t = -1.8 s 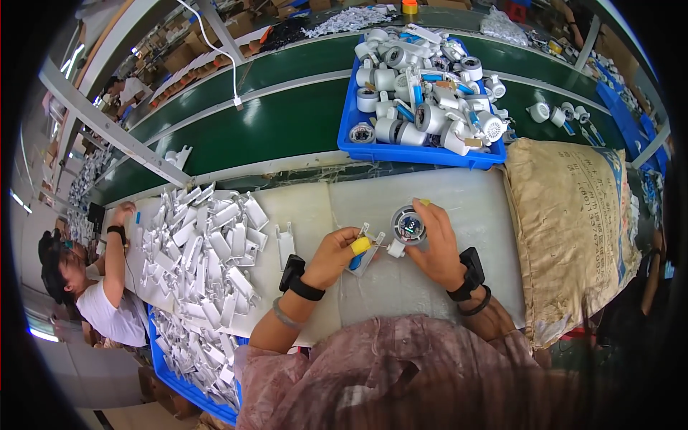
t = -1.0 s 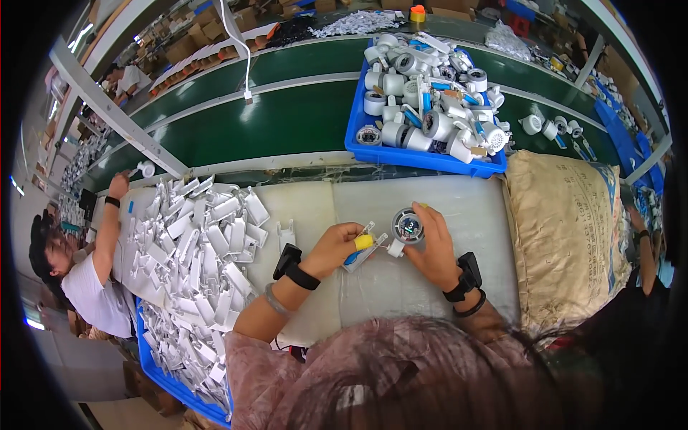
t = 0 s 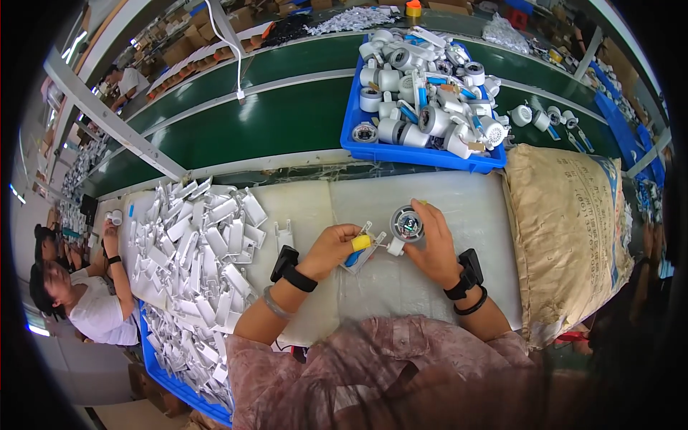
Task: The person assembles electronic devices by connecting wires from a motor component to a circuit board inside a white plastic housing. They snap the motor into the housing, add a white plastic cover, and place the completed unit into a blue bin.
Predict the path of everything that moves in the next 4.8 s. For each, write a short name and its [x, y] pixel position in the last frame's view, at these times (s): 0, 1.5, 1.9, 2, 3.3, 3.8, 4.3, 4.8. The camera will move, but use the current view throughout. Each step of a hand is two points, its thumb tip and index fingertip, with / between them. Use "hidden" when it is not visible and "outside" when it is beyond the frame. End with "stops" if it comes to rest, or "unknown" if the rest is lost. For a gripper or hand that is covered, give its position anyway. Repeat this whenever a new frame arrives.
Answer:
white fan assembly with battery handle: [400, 229] [284, 131] [258, 124] stops
white fan assembly with battery handle: [521, 115] [521, 115] [521, 115] [521, 115] [542, 122] [555, 137] [555, 206] [502, 266]
left hand: [368, 240]/[372, 240] [268, 119]/[264, 117] [361, 114]/[353, 111] [360, 114]/[353, 111] [500, 163]/[513, 151] [516, 190]/[511, 156] [502, 222]/[503, 209] [493, 223]/[492, 203]
right hand: [407, 244]/[414, 201] [486, 130]/[499, 110] [500, 104]/[501, 125] [500, 105]/[500, 123] [513, 129]/[517, 117] [529, 149]/[518, 142] [579, 213]/[539, 198] [539, 194]/[531, 184]

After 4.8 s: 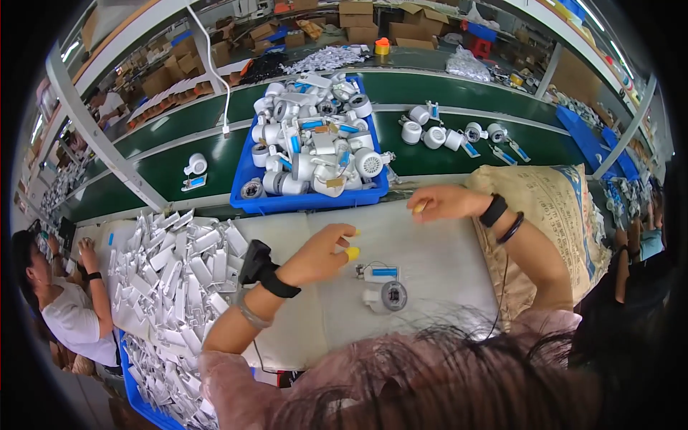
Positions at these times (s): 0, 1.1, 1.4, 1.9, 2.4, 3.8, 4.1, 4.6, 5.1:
white fan assembly with battery handle: hidden [433, 152] [427, 196] [406, 247] [351, 259] stops
white fan assembly with battery handle: hidden [427, 194] [428, 224] [410, 283] hidden [378, 303] stops
white fan assembly with battery handle: hidden [442, 148] [432, 166] [434, 161] [446, 172] [432, 288] stops
white fan assembly with battery handle: [499, 134] [499, 134] [499, 134] [499, 134] [475, 130] [415, 211] hidden hidden hidden
left hand: [351, 251]/[353, 232] [426, 159]/[416, 138] [428, 204]/[419, 187] [397, 250]/[400, 238] [433, 188]/[433, 171] [295, 244]/[292, 223] [235, 193]/[232, 187] [237, 192]/[237, 182] [236, 194]/[238, 185]
right hand: [416, 218]/[412, 208] [439, 163]/[431, 153] [442, 186]/[423, 159] [438, 165]/[430, 155] [465, 135]/[477, 122] [422, 236]/[411, 210] [369, 181]/[379, 181] [390, 211]/[388, 208] [380, 169]/[384, 162]

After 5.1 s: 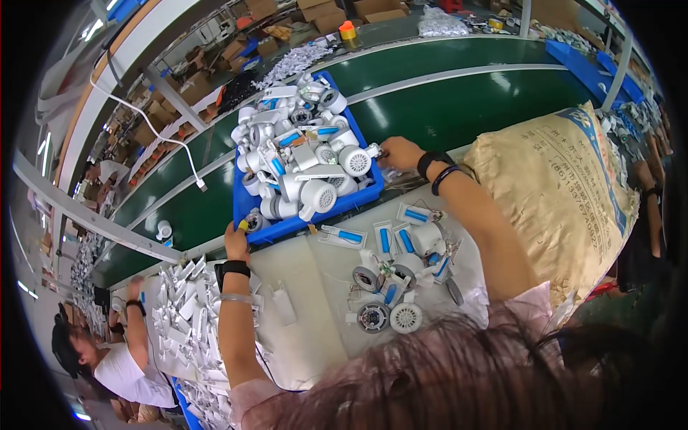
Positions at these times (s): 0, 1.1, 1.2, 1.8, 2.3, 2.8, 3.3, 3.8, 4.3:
blue bin of fan assemblies: [301, 159] [311, 150] [317, 146] [331, 135] [324, 135] stops
white fan assembly with battery handle: [368, 276] [368, 276] [368, 276] [368, 276] [368, 276] [313, 299] [312, 301] [291, 318] [295, 348]
left hand: [242, 226]/[241, 216] [257, 218]/[251, 205] [266, 211]/[260, 197] [306, 210]/[296, 196] [328, 229]/[317, 215] [308, 282]/[306, 272] [314, 299]/[318, 287] [293, 323]/[304, 303] [293, 345]/[291, 324]
right hand: [381, 160]/[382, 152] [386, 148]/[385, 149] [396, 143]/[396, 145] [427, 136]/[434, 132] [376, 224]/[382, 210] [340, 296]/[334, 283] [312, 290]/[312, 273] [311, 308]/[295, 295] [303, 350]/[304, 347]

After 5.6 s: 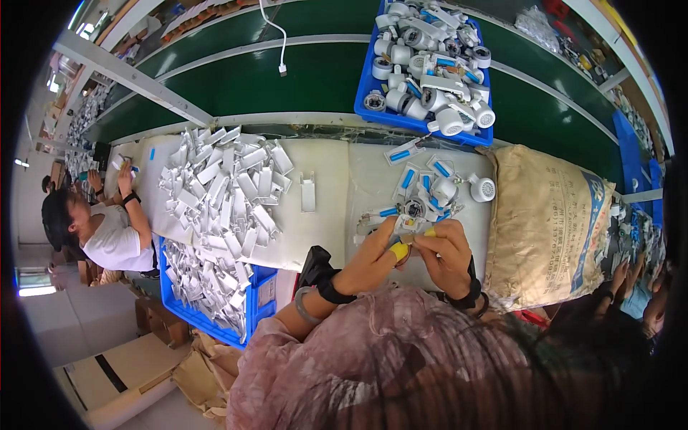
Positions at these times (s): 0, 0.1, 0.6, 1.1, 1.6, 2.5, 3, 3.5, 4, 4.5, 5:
white fan assembly with battery handle: [368, 232] [368, 232] [368, 232] [368, 232] [368, 232] [368, 232] [368, 232] [374, 232] [372, 228] [356, 212] [356, 206]
white fan assembly with battery handle: [409, 232] [411, 233] [432, 196] [410, 178] [399, 167] [301, 78] [253, 63] stops
left hand: [397, 249]/[412, 224] [398, 249]/[413, 224] [409, 240]/[415, 217] [417, 239]/[416, 206] [406, 233]/[412, 206] [298, 100]/[303, 100] [347, 237]/[345, 224] [345, 219]/[343, 202] [348, 222]/[345, 203] [362, 221]/[360, 192] [357, 199]/[368, 190]
right hand: [417, 244]/[419, 237] [418, 244]/[420, 237] [426, 233]/[430, 225] [423, 228]/[426, 220] [423, 223]/[424, 215] [402, 212]/[401, 198] [384, 225]/[379, 215] [372, 208]/[377, 203] [358, 209]/[368, 210] [373, 220]/[370, 226] [393, 203]/[391, 193]

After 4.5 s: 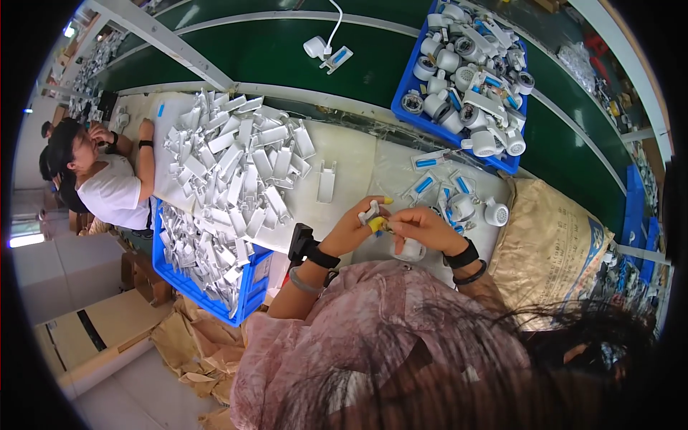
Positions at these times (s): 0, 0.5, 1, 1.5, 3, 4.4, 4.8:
white fan assembly with battery handle: [383, 224] [388, 224] [410, 213] [413, 212] [414, 209] [342, 95] [309, 53]
left hand: [379, 225]/[383, 195] [382, 206]/[393, 197] [395, 228]/[410, 205] [396, 227]/[410, 210] [403, 222]/[411, 216] [344, 111]/[343, 98] [413, 204]/[426, 197]
right hand: [393, 229]/[388, 233] [416, 217]/[418, 208] unknown

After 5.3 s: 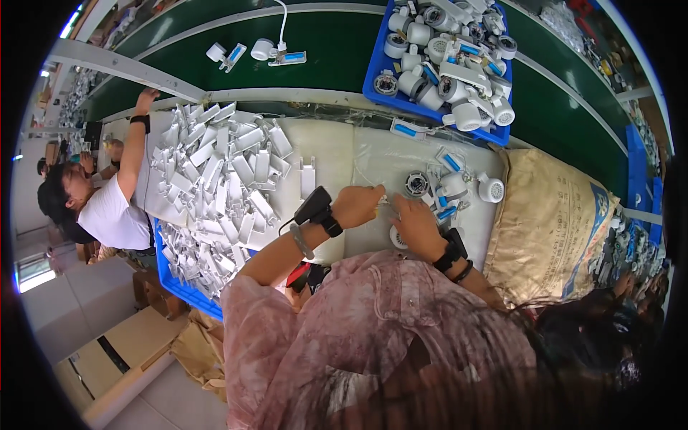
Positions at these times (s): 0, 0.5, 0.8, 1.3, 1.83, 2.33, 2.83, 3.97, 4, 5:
white fan assembly with battery handle: [397, 228] [376, 223] [390, 225] [399, 231] [390, 203] [400, 207] [404, 210] [410, 207] [410, 207] [282, 82]
left hand: [372, 211]/[375, 196] [375, 216]/[382, 202] [389, 225]/[402, 203] [374, 213]/[383, 192] [383, 214]/[387, 193] [396, 224]/[400, 201] [400, 228]/[406, 205] [400, 226]/[406, 203] [400, 226]/[406, 203] [368, 168]/[367, 146]
right hand: [394, 218]/[395, 204] [394, 215]/[393, 201] [403, 215]/[393, 202] [410, 246]/[396, 239] [415, 215]/[414, 206] [409, 219]/[411, 212] [410, 218]/[414, 212] [415, 221]/[416, 215] [415, 221]/[416, 215] [437, 213]/[438, 206]

